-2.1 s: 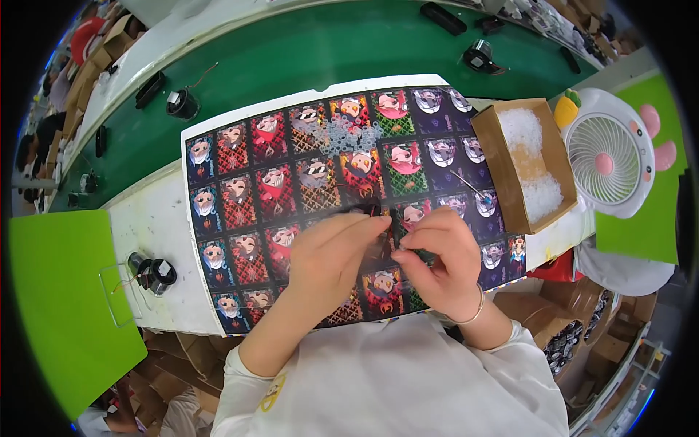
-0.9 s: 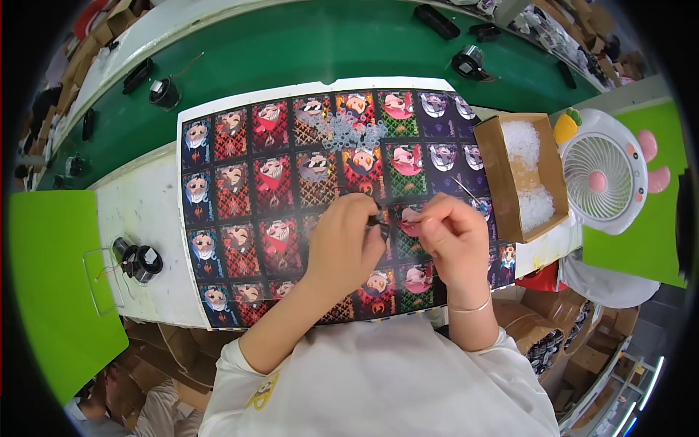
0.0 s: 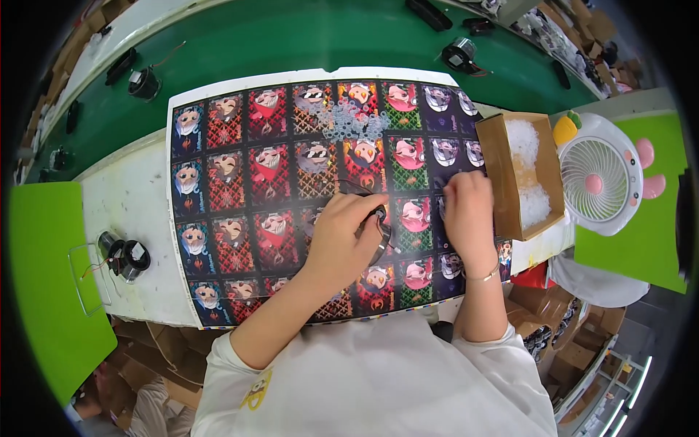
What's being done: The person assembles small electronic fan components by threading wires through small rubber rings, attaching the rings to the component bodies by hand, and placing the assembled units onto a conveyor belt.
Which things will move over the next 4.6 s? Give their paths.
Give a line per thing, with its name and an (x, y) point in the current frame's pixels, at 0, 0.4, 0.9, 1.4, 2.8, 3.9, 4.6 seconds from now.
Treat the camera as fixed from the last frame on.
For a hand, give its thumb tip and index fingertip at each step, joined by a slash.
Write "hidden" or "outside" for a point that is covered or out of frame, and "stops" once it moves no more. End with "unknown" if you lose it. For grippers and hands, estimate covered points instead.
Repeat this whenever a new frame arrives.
black blower fan with wires: (377, 227) (378, 228) (380, 228) (363, 258) hidden hidden hidden
thin metal pick with blue handle: (416, 215) (391, 225) (387, 216) (415, 174) hidden (446, 195) (446, 195)
left hand: (368, 219)/(383, 198) (370, 220)/(381, 198) (368, 212)/(379, 197) (320, 255)/(334, 225) (410, 270)/(419, 263) (425, 256)/(433, 243) (426, 267)/(437, 250)
right hand: (448, 191)/(453, 189) (395, 234)/(397, 223) (404, 222)/(391, 208) (418, 180)/(414, 170) (402, 151)/(404, 145) (434, 262)/(445, 244) (439, 260)/(441, 250)

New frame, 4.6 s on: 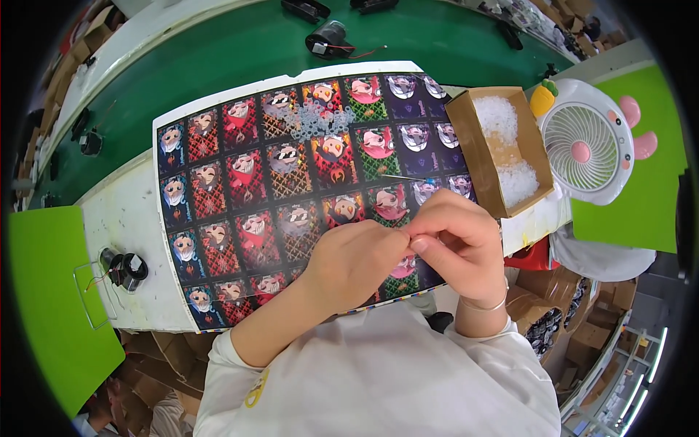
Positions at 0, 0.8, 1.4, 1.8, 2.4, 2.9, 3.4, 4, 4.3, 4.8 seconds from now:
black blower fan with wires: hidden (366, 234) (368, 233) (367, 232) (368, 231) (371, 234) (374, 234) (252, 156) (195, 119) (133, 80)
black blower fan with wires: (327, 39) (327, 39) (327, 39) (327, 39) (327, 39) (327, 39) (327, 39) (327, 39) (327, 39) (219, 39)
thin metal pick with blue handle: (410, 179) (410, 179) (391, 207) (378, 226) (379, 228) (382, 225) hidden hidden hidden hidden
left hand: (401, 253)/(405, 233) (368, 233)/(377, 208) (366, 233)/(381, 209) (366, 229)/(375, 204) (363, 226)/(374, 200) (367, 224)/(375, 200) (364, 226)/(374, 204) (166, 86)/(163, 80) (186, 58)/(186, 44) (206, 45)/(210, 43)
right hand: (409, 243)/(407, 232) (386, 223)/(376, 213) (410, 173)/(411, 165) (389, 237)/(384, 228) (398, 249)/(386, 222) (392, 241)/(385, 219) (406, 212)/(401, 208) (429, 162)/(429, 156) (386, 146)/(381, 136) (385, 168)/(377, 161)

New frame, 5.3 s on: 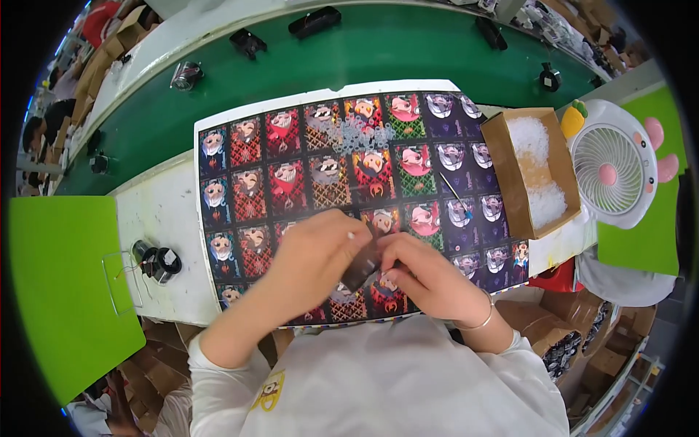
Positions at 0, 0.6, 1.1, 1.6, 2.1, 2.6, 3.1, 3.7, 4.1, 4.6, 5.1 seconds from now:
black blower fan with wires: (360, 260) hidden hidden (392, 248) (389, 251) (389, 249) (393, 248) (358, 245) (354, 255) hidden hidden
thin metal pick with blue handle: (455, 193) (455, 193) (455, 193) (455, 193) (446, 187) (401, 241) (403, 233) (410, 165) (420, 178) (435, 198) (435, 198)
left hand: (362, 242)/(361, 236) (395, 262)/(399, 250) (400, 241)/(406, 228) (388, 242)/(395, 222) (387, 241)/(402, 221) (385, 239)/(397, 215) (388, 236)/(395, 216) (335, 265)/(343, 240) (389, 286)/(415, 301) (399, 287)/(410, 267) (398, 280)/(408, 258)
right hand: (391, 276)/(389, 268) (411, 262)/(417, 251) (443, 223)/(444, 229) (404, 243)/(396, 229) (459, 194)/(462, 192) (412, 257)/(406, 243) (424, 246)/(411, 232) (419, 174)/(417, 166) (387, 155)/(391, 152) (409, 300)/(403, 293) (422, 278)/(423, 269)

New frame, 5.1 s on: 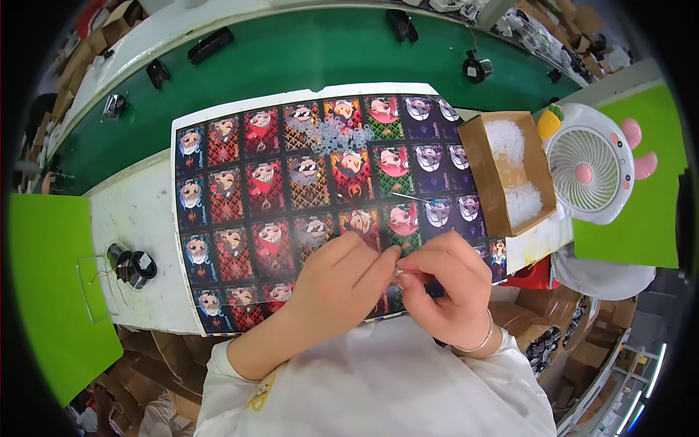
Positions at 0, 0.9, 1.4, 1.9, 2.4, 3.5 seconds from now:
black blower fan with wires: hidden (366, 246) (368, 242) (366, 243) (370, 239) (232, 59)
black blower fan with wires: (476, 68) (476, 68) (476, 68) (476, 68) (476, 68) (326, 185)
thin metal pick with blue handle: (417, 199) (417, 199) (383, 229) (375, 236) (373, 229) (436, 178)
left hand: (381, 280)/(391, 257) (364, 238)/(373, 212) (363, 240)/(375, 213) (368, 238)/(374, 212) (364, 235)/(371, 219) (296, 179)/(309, 166)
right hand: (406, 276)/(408, 267) (384, 230)/(376, 220) (395, 248)/(395, 241) (384, 245)/(384, 239) (391, 231)/(391, 229) (343, 226)/(336, 165)

